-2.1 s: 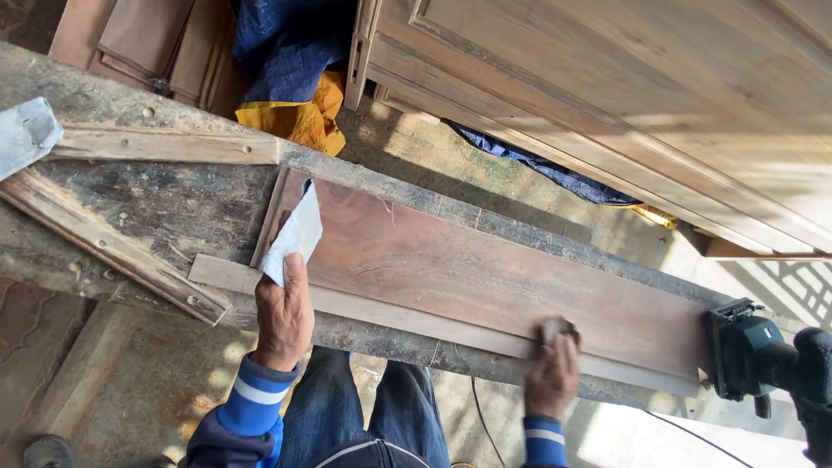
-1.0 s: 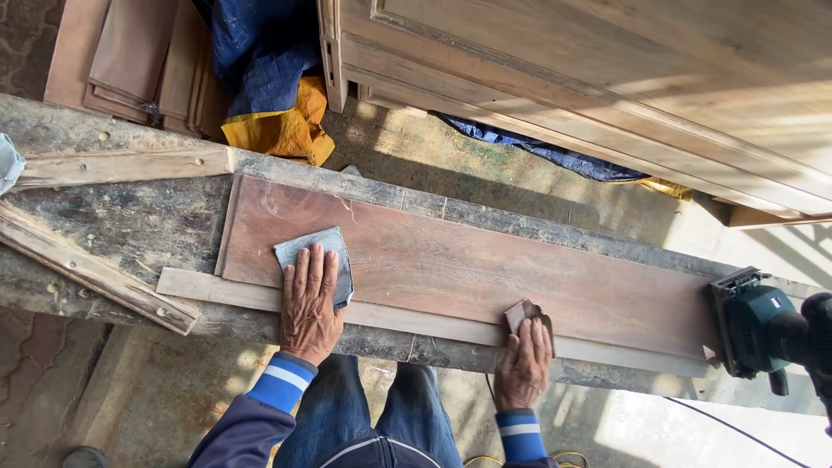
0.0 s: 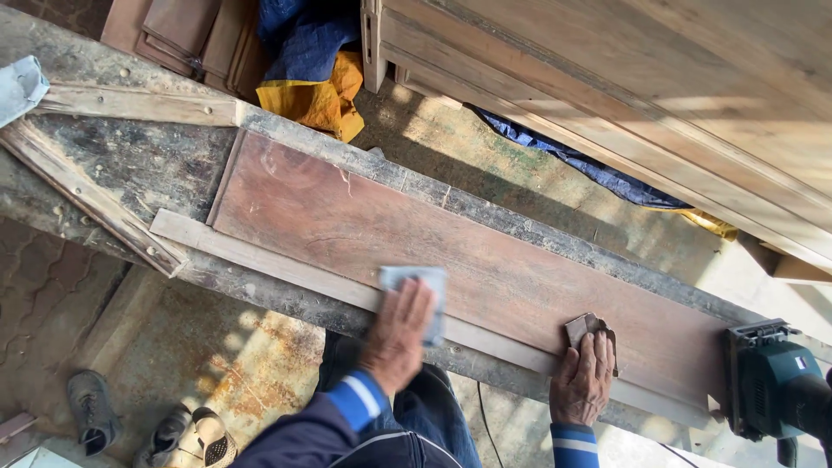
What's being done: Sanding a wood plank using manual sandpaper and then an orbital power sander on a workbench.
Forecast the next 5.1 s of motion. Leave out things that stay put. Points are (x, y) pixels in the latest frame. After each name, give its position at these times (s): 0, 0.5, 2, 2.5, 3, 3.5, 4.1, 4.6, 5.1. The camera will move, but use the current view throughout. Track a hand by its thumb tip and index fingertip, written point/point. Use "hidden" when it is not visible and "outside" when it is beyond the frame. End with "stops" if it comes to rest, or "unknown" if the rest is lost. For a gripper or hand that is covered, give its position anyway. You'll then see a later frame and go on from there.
light blue-grey sandpaper sheet: (413, 299) (295, 247) (295, 252) (296, 250) (302, 250) (310, 255) (304, 258) (457, 324) (496, 335)
brown folded sandpaper pad: (590, 337) (565, 342) (475, 331) (473, 330) (535, 347) (516, 342) (502, 340) (618, 363) (626, 361)
left hand: (405, 324)/(427, 289) (338, 282)/(322, 240) (327, 282)/(305, 238) (331, 284)/(310, 237) (338, 281)/(318, 242) (345, 284)/(321, 248) (338, 288)/(316, 254) (474, 363)/(477, 320) (502, 369)/(513, 328)
right hand: (573, 349)/(588, 335) (551, 360)/(561, 339) (482, 360)/(458, 339) (480, 351)/(459, 331) (508, 362)/(516, 338) (482, 346)/(502, 330) (484, 348)/(499, 334) (595, 368)/(613, 357) (605, 366)/(624, 355)

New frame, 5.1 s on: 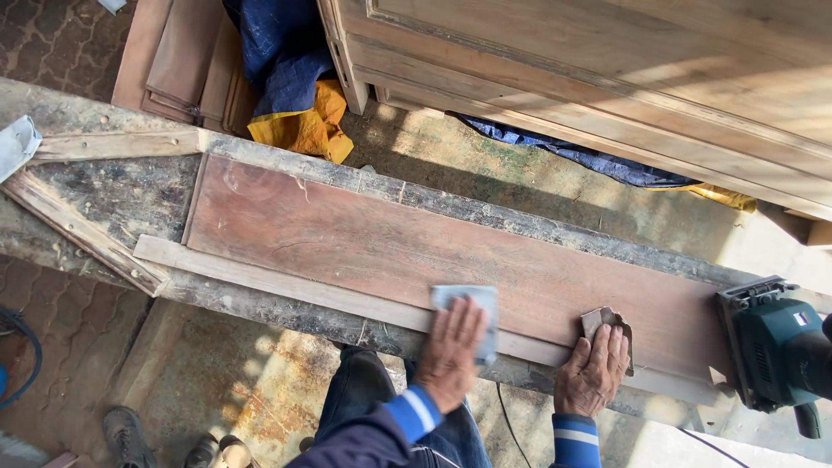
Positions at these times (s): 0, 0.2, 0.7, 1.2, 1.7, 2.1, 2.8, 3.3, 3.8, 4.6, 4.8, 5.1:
light blue-grey sandpaper sheet: (465, 319) (459, 315) (481, 318) (290, 247) (286, 246) (281, 244) (280, 246) stops
brown folded sandpaper pad: (606, 333) (604, 329) (604, 327) (514, 324) (539, 306) (392, 270) (487, 235) (417, 223) (420, 255) (596, 297) (587, 296) (569, 313)
left hand: (478, 353)/(479, 309) (449, 343)/(470, 305) (465, 338)/(492, 312) (328, 272)/(303, 240) (326, 272)/(300, 240) (320, 272)/(294, 239) (320, 273)/(293, 240) (319, 276)/(291, 240) stops
right hand: (585, 340)/(604, 327) (584, 338)/(602, 323) (587, 337)/(604, 322) (501, 345)/(516, 320) (523, 325)/(538, 303) (398, 288)/(398, 260) (476, 257)/(486, 231) (414, 247)/(410, 221) (420, 278)/(418, 248) (579, 308)/(595, 291) (568, 304)/(586, 289) (554, 328)/(567, 308)

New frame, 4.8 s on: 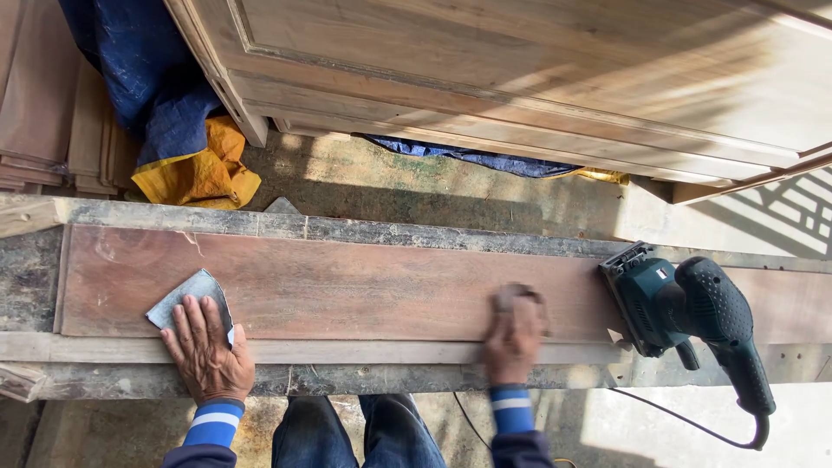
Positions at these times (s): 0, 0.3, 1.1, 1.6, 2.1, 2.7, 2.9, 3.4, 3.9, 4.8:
light blue-grey sandpaper sheet: (191, 304) (191, 305) (195, 303) (201, 305) (200, 299) (201, 297) (212, 299) (86, 318) (85, 339) (130, 341)
brown folded sandpaper pad: (519, 304) (504, 324) (487, 327) (522, 333) (486, 324) (446, 329) (609, 340) (260, 324) (86, 252) (304, 275)
left hand: (241, 328)/(208, 299) (241, 327)/(207, 298) (242, 326)/(208, 297) (247, 328)/(213, 298) (246, 322)/(212, 293) (248, 321)/(216, 293) (259, 321)/(226, 291) (134, 349)/(98, 307) (118, 383)/(88, 324) (182, 349)/(116, 325)
right hand: (503, 314)/(517, 298) (492, 341)/(502, 320) (472, 343)/(487, 326) (505, 345)/(521, 330) (469, 339)/(481, 318) (434, 351)/(445, 326) (593, 348)/(603, 342) (253, 350)/(250, 321) (91, 281)/(74, 247) (323, 291)/(293, 278)

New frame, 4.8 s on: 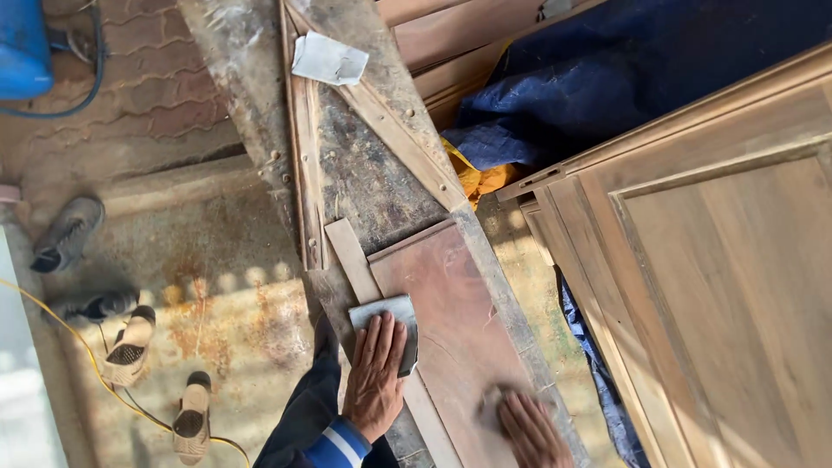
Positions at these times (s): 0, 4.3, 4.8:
left hand: (401, 368)/(399, 321) outside outside

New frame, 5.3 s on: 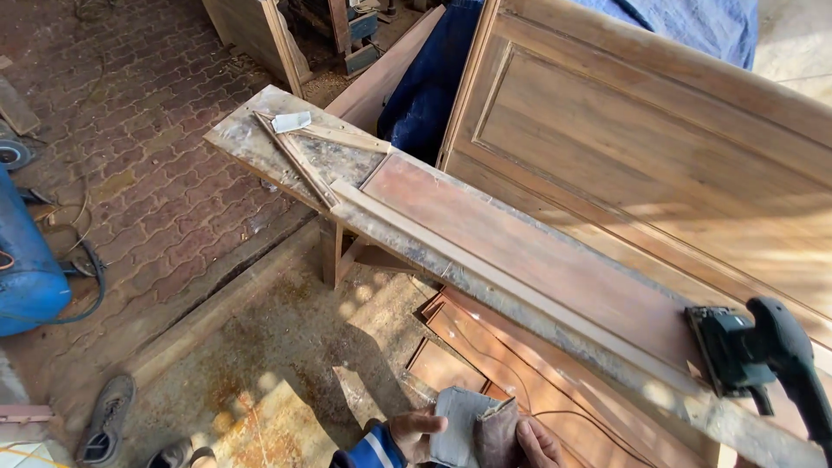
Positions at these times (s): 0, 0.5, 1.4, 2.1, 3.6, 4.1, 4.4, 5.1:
light blue-grey sandpaper sheet: (458, 426) (390, 246) (389, 200) (391, 199) (434, 202) (432, 204) (436, 203) (442, 204)
brown folded sandpaper pad: (498, 432) (563, 304) (528, 247) (461, 219) (616, 280) (585, 258) (661, 263) (604, 250)
left hand: (445, 422)/(480, 413) (391, 253)/(385, 238) (392, 227)/(401, 194) (392, 228)/(402, 195) (438, 225)/(443, 204) (436, 227)/(442, 205) (437, 228)/(446, 202) (445, 230)/(454, 202)
right hand: (520, 416)/(501, 408) (565, 312)/(568, 309) (510, 254)/(518, 243) (461, 230)/(466, 214) (606, 285)/(616, 278) (575, 269)/(582, 254) (632, 267)/(642, 261) (588, 259)/(598, 248)

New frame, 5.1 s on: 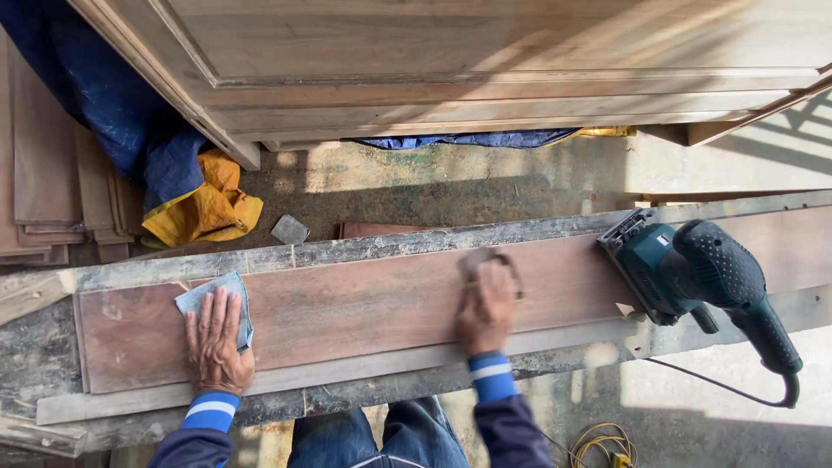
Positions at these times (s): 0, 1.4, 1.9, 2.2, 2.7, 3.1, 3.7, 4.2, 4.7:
light blue-grey sandpaper sheet: (216, 307) (220, 309) (178, 332) (112, 351) (116, 344) (110, 341) (110, 338) (108, 334) (111, 330)
brown folded sandpaper pad: (487, 269) (618, 321) (475, 319) (382, 287) (447, 280) (329, 304) (391, 297) (371, 338) (370, 329)
left hand: (245, 341)/(234, 294) (248, 336)/(236, 295) (199, 360)/(192, 318) (138, 382)/(126, 332) (149, 378)/(126, 329) (153, 381)/(121, 328) (150, 376)/(123, 325) (143, 374)/(122, 321) (142, 367)/(131, 320)
right hand: (470, 291)/(479, 270) (585, 327)/(595, 317) (463, 339)/(468, 318) (370, 306)/(369, 288) (415, 282)/(428, 268) (320, 327)/(318, 305) (372, 318)/(383, 297) (352, 357)/(368, 340) (359, 349)/(368, 331)

